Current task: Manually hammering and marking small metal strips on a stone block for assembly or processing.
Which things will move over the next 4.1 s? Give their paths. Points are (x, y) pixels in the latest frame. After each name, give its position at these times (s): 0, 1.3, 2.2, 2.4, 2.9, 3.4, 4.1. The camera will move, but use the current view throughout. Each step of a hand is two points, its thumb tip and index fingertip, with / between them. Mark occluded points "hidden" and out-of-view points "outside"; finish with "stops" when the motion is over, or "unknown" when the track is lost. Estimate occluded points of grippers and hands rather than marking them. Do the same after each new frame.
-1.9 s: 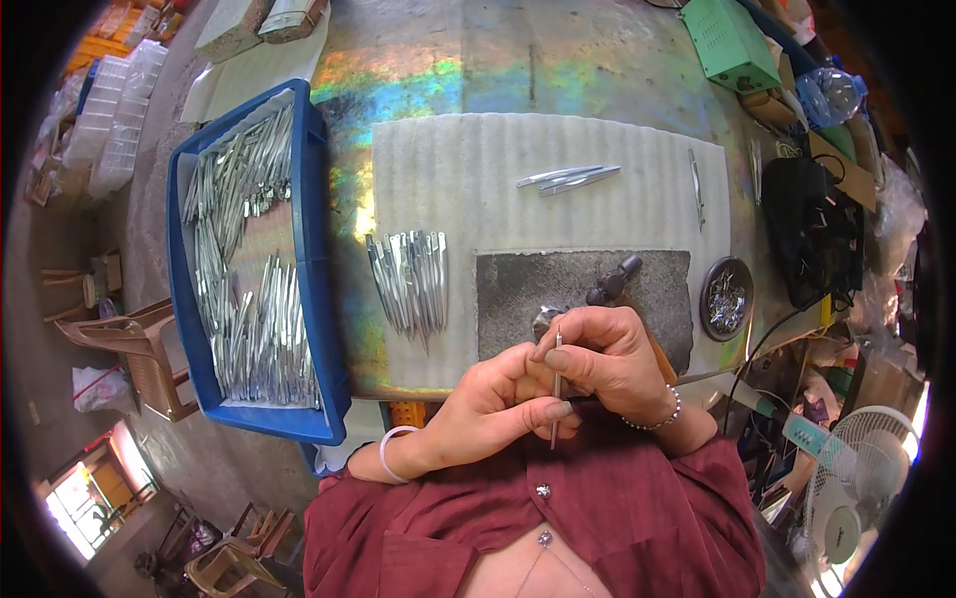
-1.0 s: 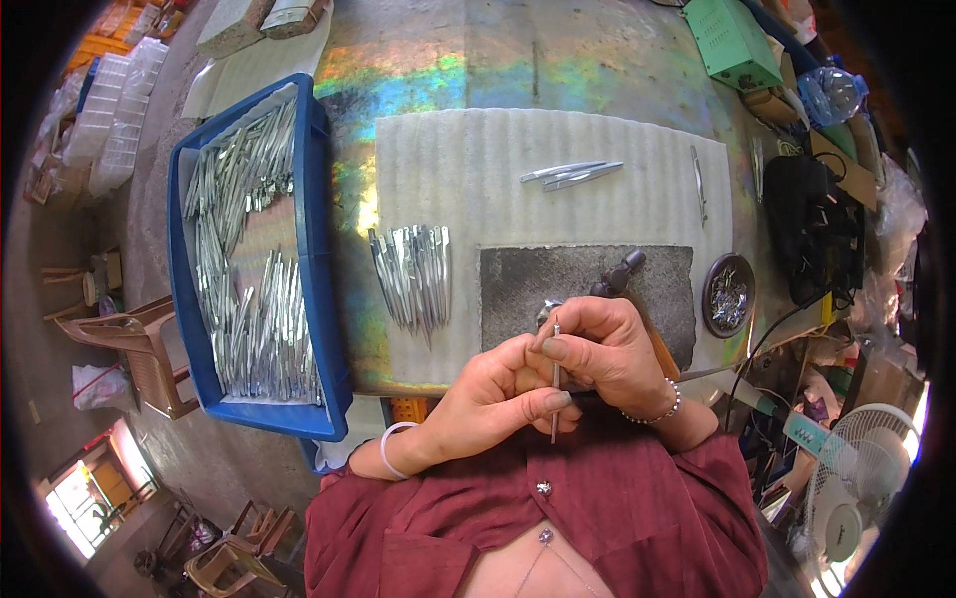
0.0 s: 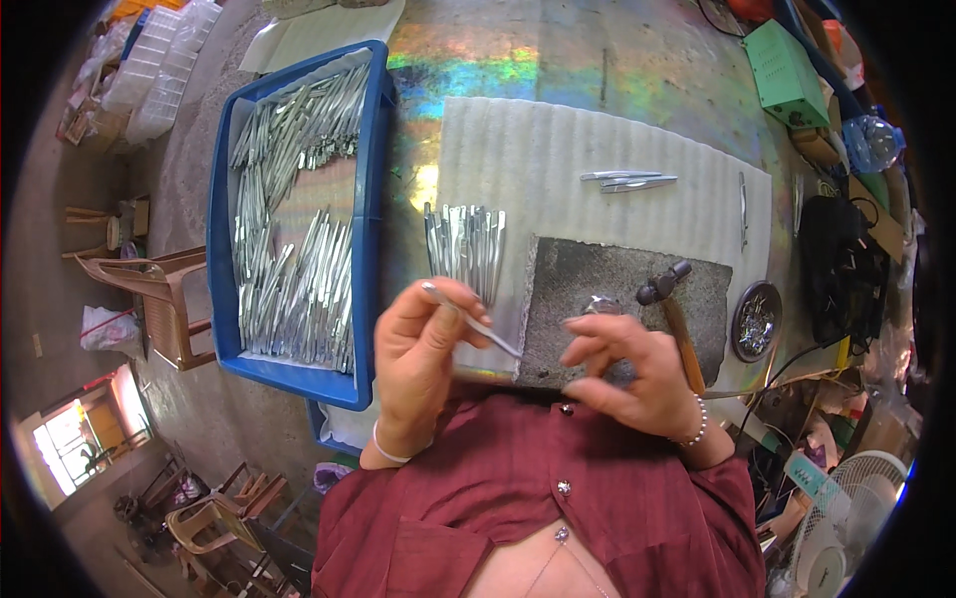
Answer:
ball-peen hammer with wooden handle: (674, 311) (698, 338) (761, 304) (759, 302) (777, 311) (738, 339) (682, 330)
thin silver metal strip: hidden hidden (570, 315) (570, 308) (511, 290) (580, 303) (586, 310)
left hand: (458, 305)/(471, 293) (602, 177)/(590, 168) (558, 321)/(565, 312) (558, 315)/(567, 302) (545, 303)/(548, 292) (594, 329)/(605, 317) (605, 333)/(617, 330)
right hand: (580, 386)/(577, 334) (698, 356)/(703, 321) (751, 318)/(762, 315) (754, 315)/(762, 318) (760, 321)/(763, 323) (706, 359)/(711, 340) (638, 372)/(649, 342)

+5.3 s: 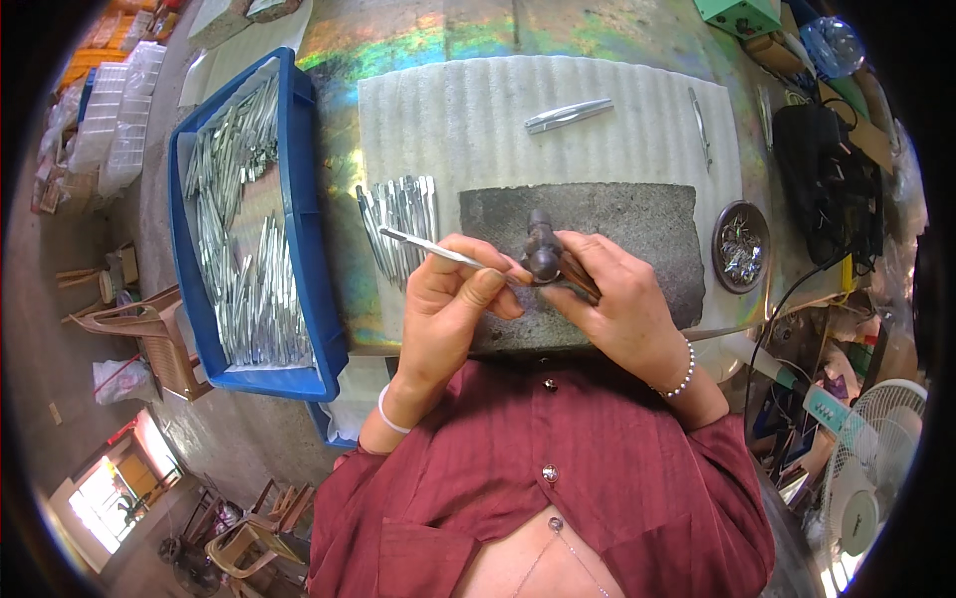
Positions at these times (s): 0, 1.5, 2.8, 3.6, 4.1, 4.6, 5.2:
ball-peen hammer with wooden handle: (565, 268) (633, 267) (547, 441) (680, 551) (647, 442) (619, 235) (606, 231)
thin silver metal strip: (448, 254) (517, 303) (565, 291) (569, 292) (557, 274) (436, 225) (480, 243)
left hand: (492, 270)/(495, 261) (527, 281)/(541, 268) (538, 288)/(550, 278) (548, 289)/(552, 283) (531, 269)/(545, 266) (465, 233)/(493, 243) (499, 239)/(520, 250)
right hand: (557, 286)/(563, 235) (610, 306)/(605, 246) (658, 394)/(653, 336) (713, 444)/(707, 409) (712, 381)/(716, 324) (654, 269)/(651, 220) (702, 121)/(706, 98)

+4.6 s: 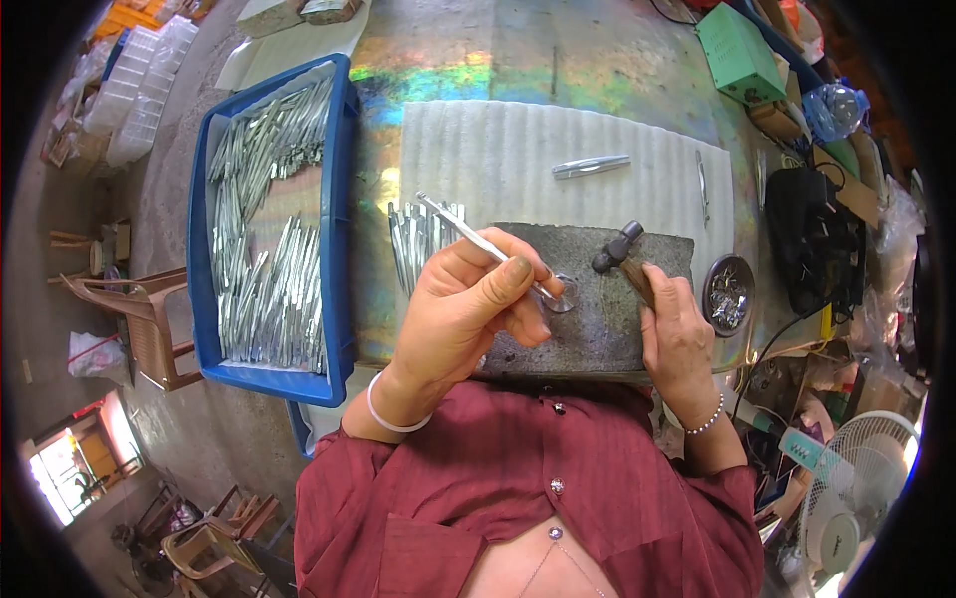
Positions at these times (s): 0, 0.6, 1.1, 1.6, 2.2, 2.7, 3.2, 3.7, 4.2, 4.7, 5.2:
thin silver metal strip: (487, 247) (517, 268) (550, 277) (579, 285) (592, 311) (580, 337) (598, 343) (600, 372) (600, 370) (555, 306) (545, 298)
slim metal tweezers: (702, 188) (704, 176) (691, 264) (606, 311) (611, 301) (601, 298) (606, 332) (610, 361) (611, 360) (719, 237) (702, 189)
left hand: (514, 257)/(533, 269) (535, 267)/(548, 279) (565, 266)/(581, 267) (568, 317)/(580, 280) (584, 329)/(582, 314) (587, 329)/(579, 326) (623, 314)/(609, 316) (624, 336)/(610, 348) (626, 336)/(609, 346) (559, 302)/(551, 290) (512, 290)/(510, 291)
right hand: (652, 309)/(654, 266) (703, 182)/(708, 160) (704, 240)/(689, 239) (617, 290)/(607, 288) (595, 317)/(602, 297) (597, 304)/(605, 306) (627, 266)/(633, 288) (631, 301)/(635, 319) (632, 298)/(635, 319) (738, 186)/(730, 204) (616, 306)/(606, 259)

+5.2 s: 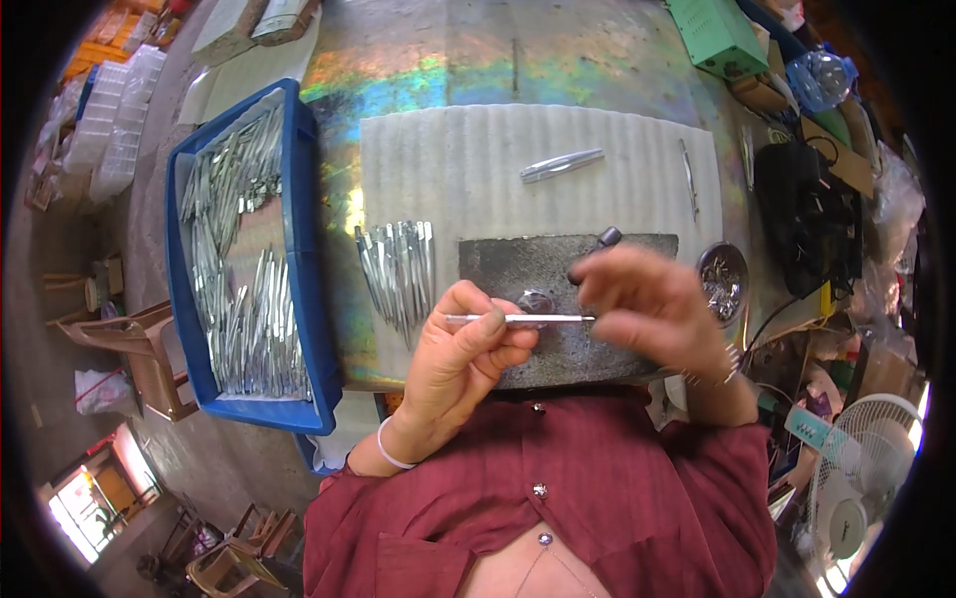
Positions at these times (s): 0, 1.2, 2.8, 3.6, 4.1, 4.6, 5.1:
ball-peen hammer with wooden handle: (605, 251) (605, 251) (605, 251) (605, 251) (629, 288) (740, 265) (743, 267)
thin silver metal strip: (520, 318) (522, 366) (403, 330) hidden hidden hidden hidden
thin silver metal strip: (563, 167) (563, 167) (563, 167) (563, 167) (574, 161) (495, 206) (467, 334)
left hand: (484, 313)/(483, 314) (523, 382)/(525, 375) (373, 316)/(393, 308) (419, 242)/(402, 219) (556, 172)/(544, 158) (450, 238)/(442, 224) (483, 340)/(481, 320)
right hand: (597, 321)/(583, 271) (516, 332)/(515, 329) (521, 380)/(505, 333) (608, 327)/(609, 305) (641, 324)/(643, 282) (726, 281)/(735, 275) (731, 283)/(733, 285)

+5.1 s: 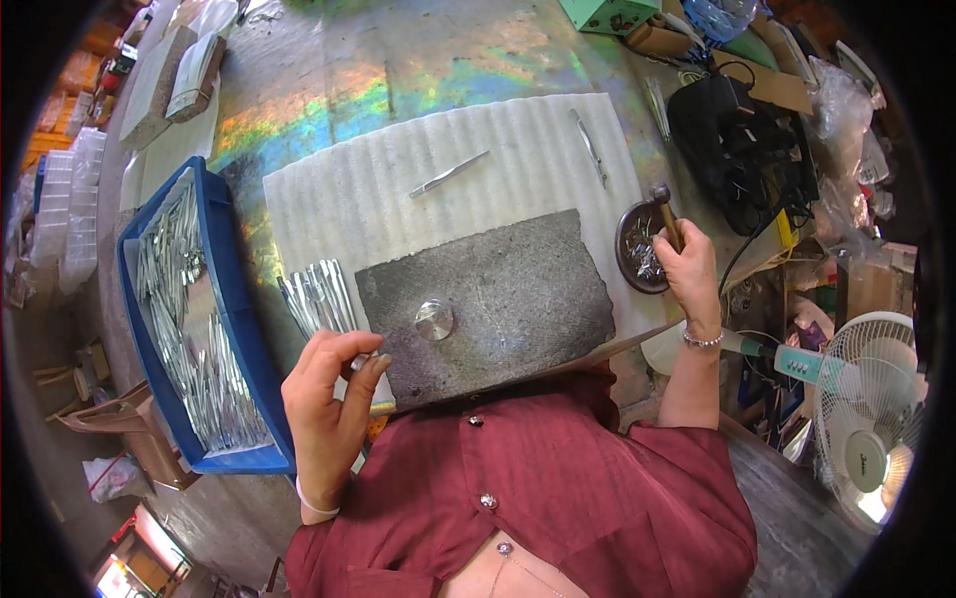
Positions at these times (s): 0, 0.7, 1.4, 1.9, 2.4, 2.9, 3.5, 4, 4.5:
ball-peen hammer with wooden handle: (669, 220) (686, 219) (495, 311) (510, 297) (510, 295) (495, 281) (529, 277) stops
thin silver metal strip: (363, 359) (331, 327) (403, 324) (403, 323) (398, 322) (374, 334) (381, 343) stops
left hand: (383, 361)/(374, 343) (377, 338)/(374, 329) (411, 337)/(430, 330) (413, 340)/(430, 332) (407, 335)/(427, 331) (401, 343)/(406, 334) (422, 334)/(426, 328) stops
right hand: (662, 240)/(667, 242) (662, 238)/(666, 219) (463, 368)/(464, 349) (471, 361)/(472, 334) (471, 355)/(472, 333) (475, 319)/(461, 309) (502, 319)/(499, 296) stops

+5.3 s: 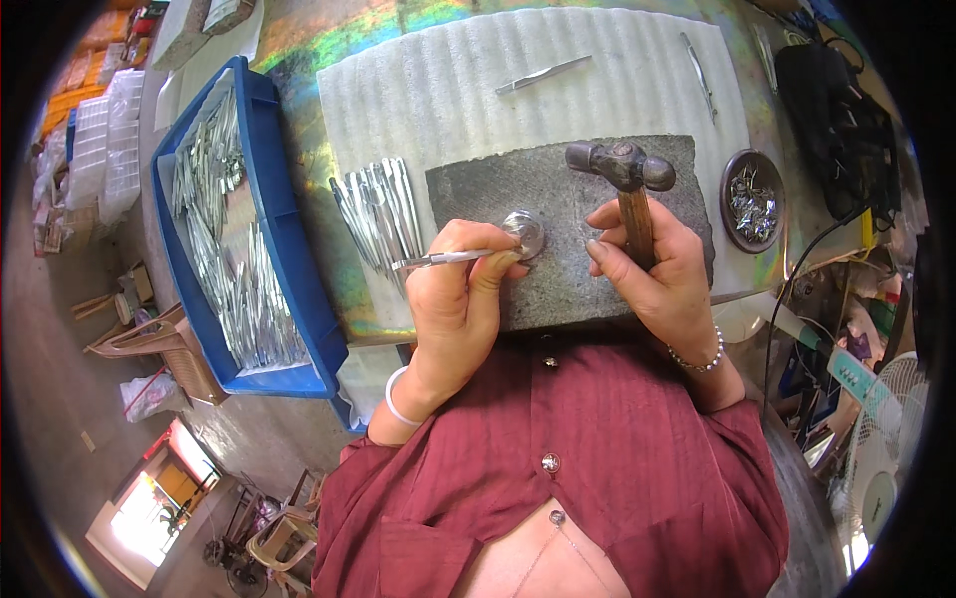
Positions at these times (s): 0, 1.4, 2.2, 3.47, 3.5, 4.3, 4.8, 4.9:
ball-peen hammer with wooden handle: (633, 206) (631, 347) (679, 426) (600, 214) stops
slim metal tweezers: (699, 78) (699, 78) (699, 78) (700, 65) (695, 64) (557, 255) (565, 278) (567, 275)
left hand: (508, 249)/(511, 242) (528, 266)/(527, 258) (537, 262)/(534, 252) (460, 258)/(456, 206) (463, 261)/(458, 209) (527, 284)/(521, 264) (543, 307)/(534, 286) (545, 307)/(535, 289)
right hand: (594, 247)/(600, 221) (673, 372)/(671, 293) (697, 416)/(707, 368) (704, 66)/(710, 45) (704, 64)/(709, 43) (539, 279)/(539, 256) (535, 303)/(551, 279) (538, 300)/(553, 275)

